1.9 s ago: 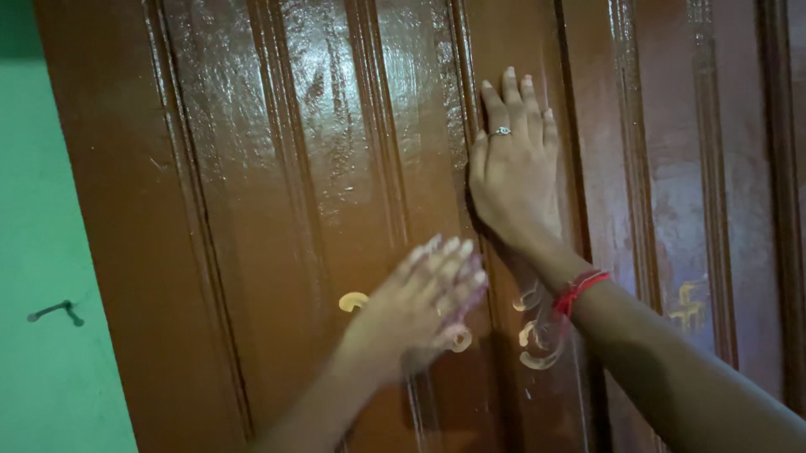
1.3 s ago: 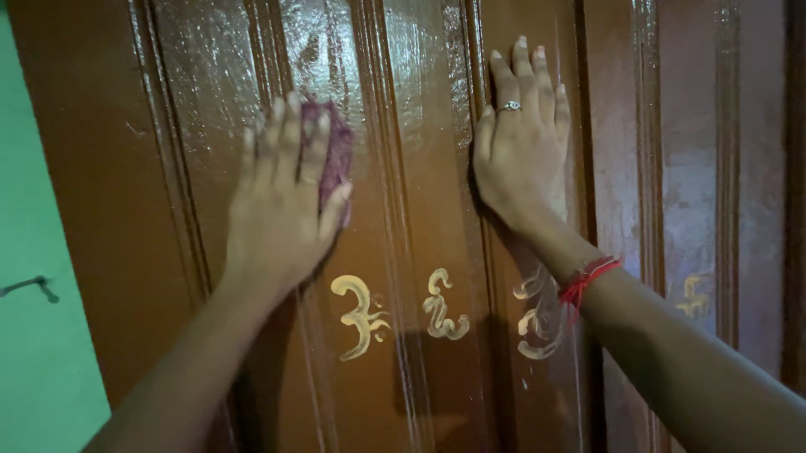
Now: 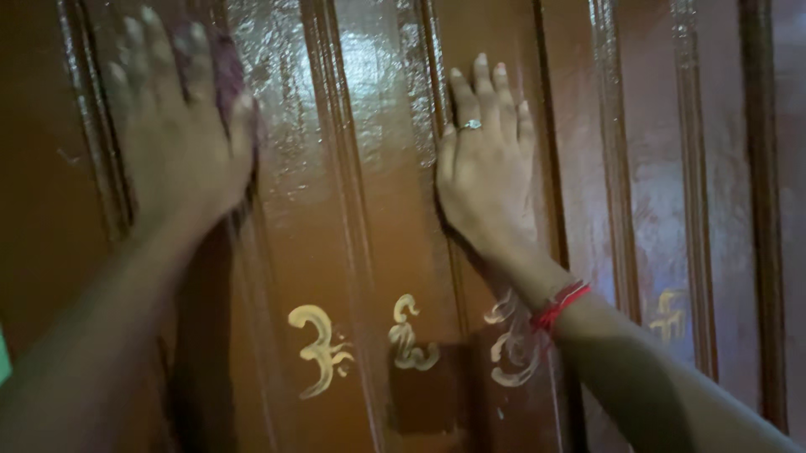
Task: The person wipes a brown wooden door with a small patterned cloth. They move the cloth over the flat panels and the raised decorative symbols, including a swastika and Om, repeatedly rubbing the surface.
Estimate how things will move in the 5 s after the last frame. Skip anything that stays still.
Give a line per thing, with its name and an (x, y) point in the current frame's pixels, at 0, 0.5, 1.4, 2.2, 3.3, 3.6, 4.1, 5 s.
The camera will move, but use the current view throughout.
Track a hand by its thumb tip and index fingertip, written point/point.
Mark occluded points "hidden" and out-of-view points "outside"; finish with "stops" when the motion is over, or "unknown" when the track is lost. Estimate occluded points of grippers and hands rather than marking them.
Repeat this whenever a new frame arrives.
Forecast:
small pink patterned cloth: (217, 86) (217, 103) (217, 136) (276, 375) (354, 210) (347, 204) (342, 208) (310, 68)
right hand: (453, 129)/(461, 71) (454, 128)/(462, 70) (455, 126)/(467, 72) (456, 127)/(465, 72) (455, 128)/(467, 84) (430, 165)/(418, 121) (382, 242)/(355, 211) (301, 115)/(307, 55)

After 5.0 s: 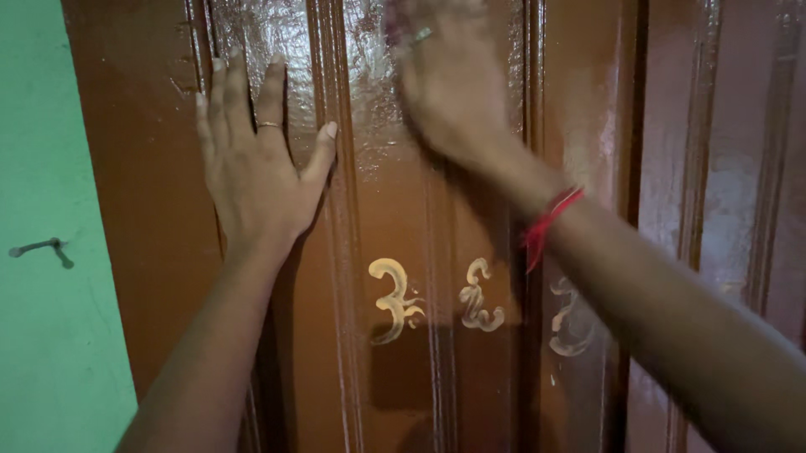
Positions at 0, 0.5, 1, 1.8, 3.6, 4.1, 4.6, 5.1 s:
small pink patterned cloth: (409, 25) (385, 155) (451, 149) (555, 139) hidden (540, 293) (549, 264) (593, 127)
left hand: (322, 123)/(270, 59) (303, 118)/(270, 62) (308, 118)/(269, 59) (305, 122)/(264, 66) (305, 132)/(256, 70) (301, 121)/(256, 60) (528, 172)/(527, 117) (506, 175)/(515, 118)
right hand: (396, 72)/(405, 11) (373, 203)/(358, 139) unknown

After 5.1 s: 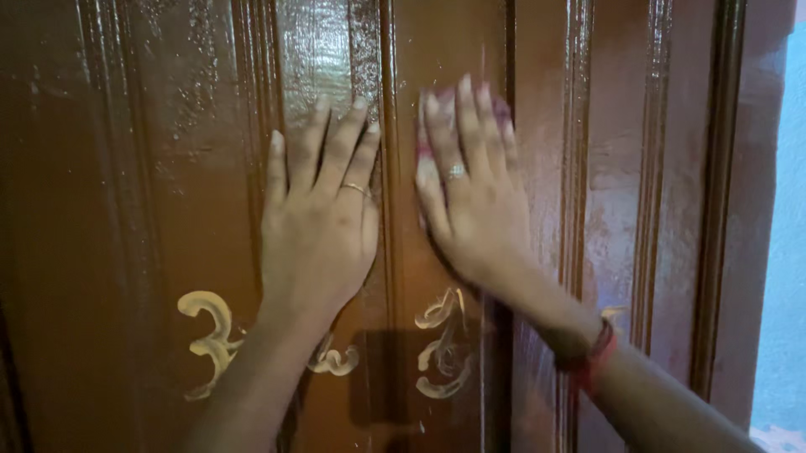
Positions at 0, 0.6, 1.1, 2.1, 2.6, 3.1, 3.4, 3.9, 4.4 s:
small pink patterned cloth: (458, 138) (491, 166) (501, 200) hidden hidden hidden (495, 127) (505, 271) (555, 169)
left hand: (368, 190)/(373, 125) (366, 194)/(383, 117) (365, 193)/(381, 122) (365, 196)/(378, 132) (364, 193)/(377, 137) (362, 196)/(369, 139) stops
right hand: (422, 166)/(434, 95) (472, 199)/(474, 139) (498, 245)/(497, 200) (506, 23)/outside unknown

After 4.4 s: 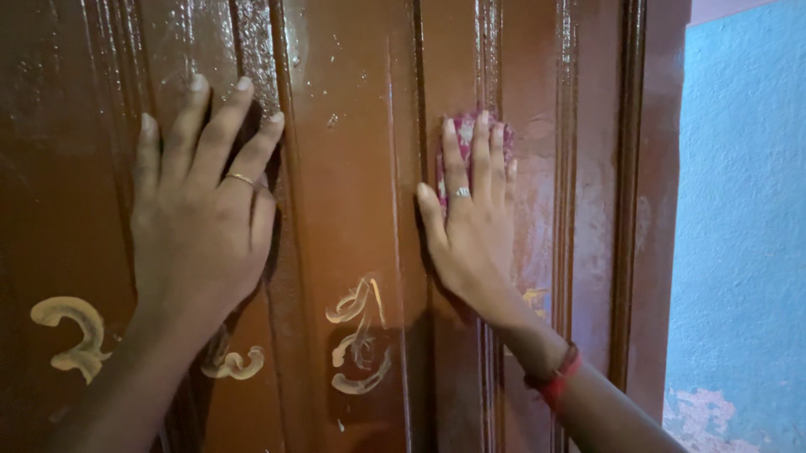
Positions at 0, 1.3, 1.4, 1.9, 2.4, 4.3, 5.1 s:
small pink patterned cloth: (471, 157) outside outside outside outside hidden hidden
right hand: (425, 187)/(451, 125) (418, 12)/outside outside outside outside unknown

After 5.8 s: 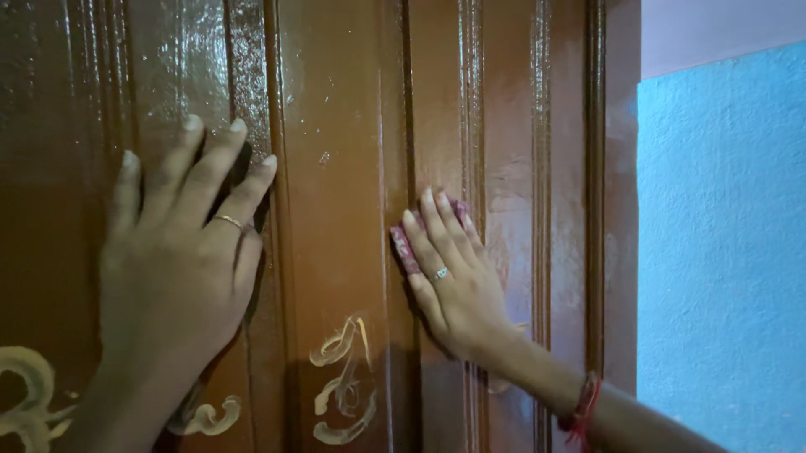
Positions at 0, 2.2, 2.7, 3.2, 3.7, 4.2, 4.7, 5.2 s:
small pink patterned cloth: (426, 239) hidden outside outside outside (533, 8) (520, 177) hidden
left hand: (257, 223)/(270, 170) (303, 190)/(286, 124) (385, 81)/(381, 21) (377, 82)/(372, 41) (364, 89)/(357, 47) (374, 86)/(366, 42) (357, 133)/(350, 80) (363, 130)/(365, 69)
right hand: (417, 271)/(411, 210) outside outside outside outside (524, 34)/outside (502, 208)/(510, 151) outside

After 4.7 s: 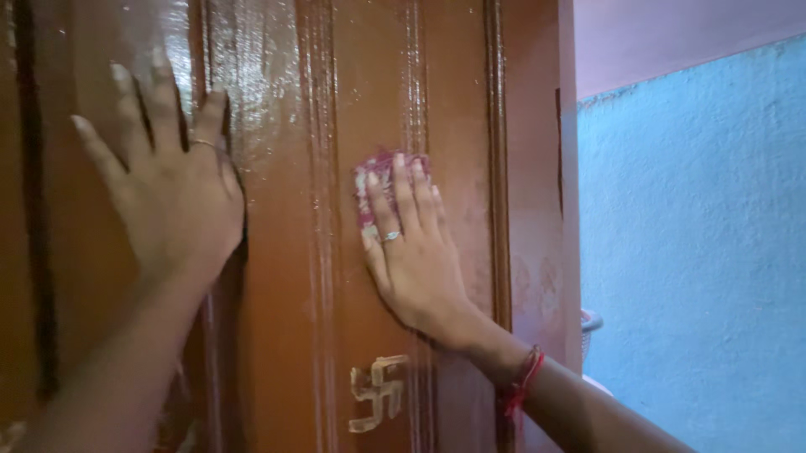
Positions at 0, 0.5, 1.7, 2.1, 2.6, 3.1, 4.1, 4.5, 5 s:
small pink patterned cloth: (388, 195) hidden outside (258, 178) outside outside (318, 301) (304, 241) (292, 25)
left hand: (219, 153)/(205, 101) (215, 150)/(209, 89) (214, 159)/(182, 75) (220, 132)/(175, 76) (227, 136)/(205, 96) (224, 158)/(213, 108) (222, 156)/(212, 105) stops
right hand: (368, 229)/(375, 167) outside/(368, 3) (246, 37)/outside (243, 245)/(234, 179) outside outside (321, 329)/(302, 267) (293, 269)/(297, 202) (276, 37)/outside

